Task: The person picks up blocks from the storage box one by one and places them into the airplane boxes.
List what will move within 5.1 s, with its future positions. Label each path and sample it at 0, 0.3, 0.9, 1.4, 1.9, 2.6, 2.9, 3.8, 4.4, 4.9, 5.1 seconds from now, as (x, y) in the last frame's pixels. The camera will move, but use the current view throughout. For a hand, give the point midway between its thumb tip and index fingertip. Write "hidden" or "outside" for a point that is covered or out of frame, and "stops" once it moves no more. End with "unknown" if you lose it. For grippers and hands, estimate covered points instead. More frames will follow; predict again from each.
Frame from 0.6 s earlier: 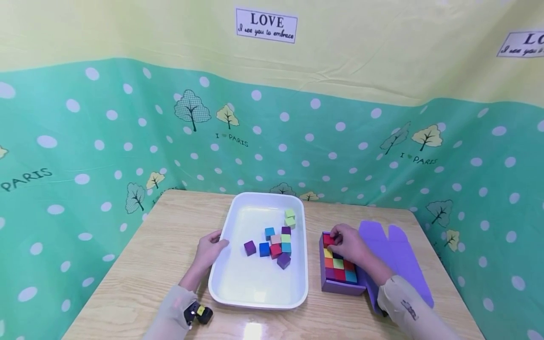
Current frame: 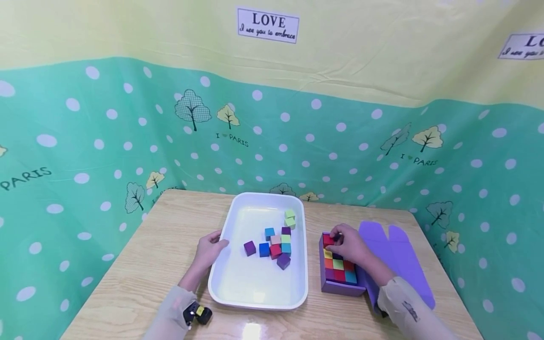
teal blue block: (269, 232) (269, 232) (269, 232) (269, 227) (268, 222) (313, 218) (330, 219) (342, 238) (339, 241) stops
right hand: (327, 244) (315, 232) (264, 227) (265, 236) (263, 227) (309, 221) (328, 222) (339, 240) (336, 244) stops

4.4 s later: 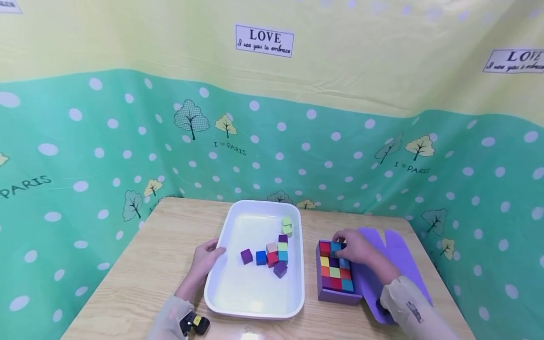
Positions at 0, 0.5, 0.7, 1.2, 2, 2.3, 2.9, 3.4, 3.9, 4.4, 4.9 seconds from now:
purple block: (246, 256) (246, 256) (246, 256) (246, 256) (246, 256) (244, 256) (251, 243) (305, 233) (347, 237) (347, 244) (346, 247)
right hand: (332, 250) (331, 251) (332, 252) (314, 242) (241, 258) (242, 258) (248, 248) (302, 237) (346, 240) (347, 247) (346, 250)

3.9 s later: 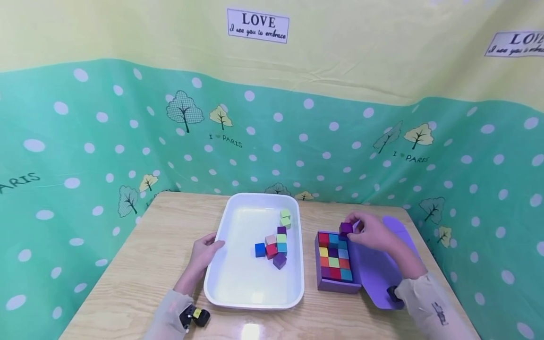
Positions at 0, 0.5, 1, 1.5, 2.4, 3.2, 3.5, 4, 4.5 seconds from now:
purple block: (346, 229) (346, 236) (345, 239) stops
right hand: (345, 232) (346, 239) (345, 242) (343, 243) (342, 243) (326, 232) (304, 221) (278, 211) (274, 217)

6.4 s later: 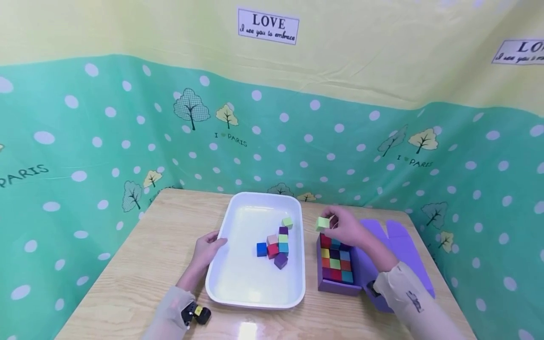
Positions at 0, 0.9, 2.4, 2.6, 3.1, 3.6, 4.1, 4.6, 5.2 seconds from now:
light green block: (323, 224) (329, 242) (326, 247) stops
right hand: (320, 226) (327, 244) (324, 254) (325, 252) (302, 225) (277, 217) stops

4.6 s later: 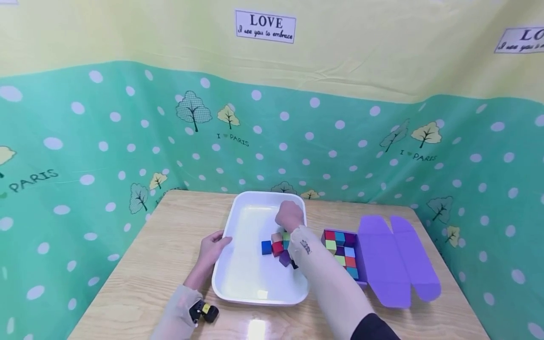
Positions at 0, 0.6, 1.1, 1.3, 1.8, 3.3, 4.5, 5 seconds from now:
light green block: hidden (284, 215) (322, 225) (331, 229) (345, 234) (342, 243) stops
right hand: (278, 220) (280, 217) (317, 227) (326, 230) (342, 238) (339, 246) stops

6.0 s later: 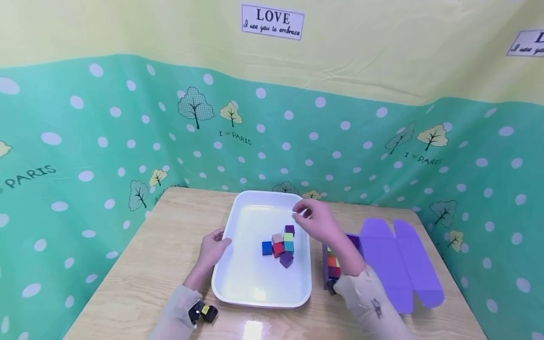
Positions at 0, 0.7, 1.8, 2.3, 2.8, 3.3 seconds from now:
dark blue block: (267, 247) (267, 247) (282, 228) (335, 223) (357, 233) (357, 242)
right hand: (290, 216) (259, 244) (277, 231) (332, 225) (356, 236) (356, 245)

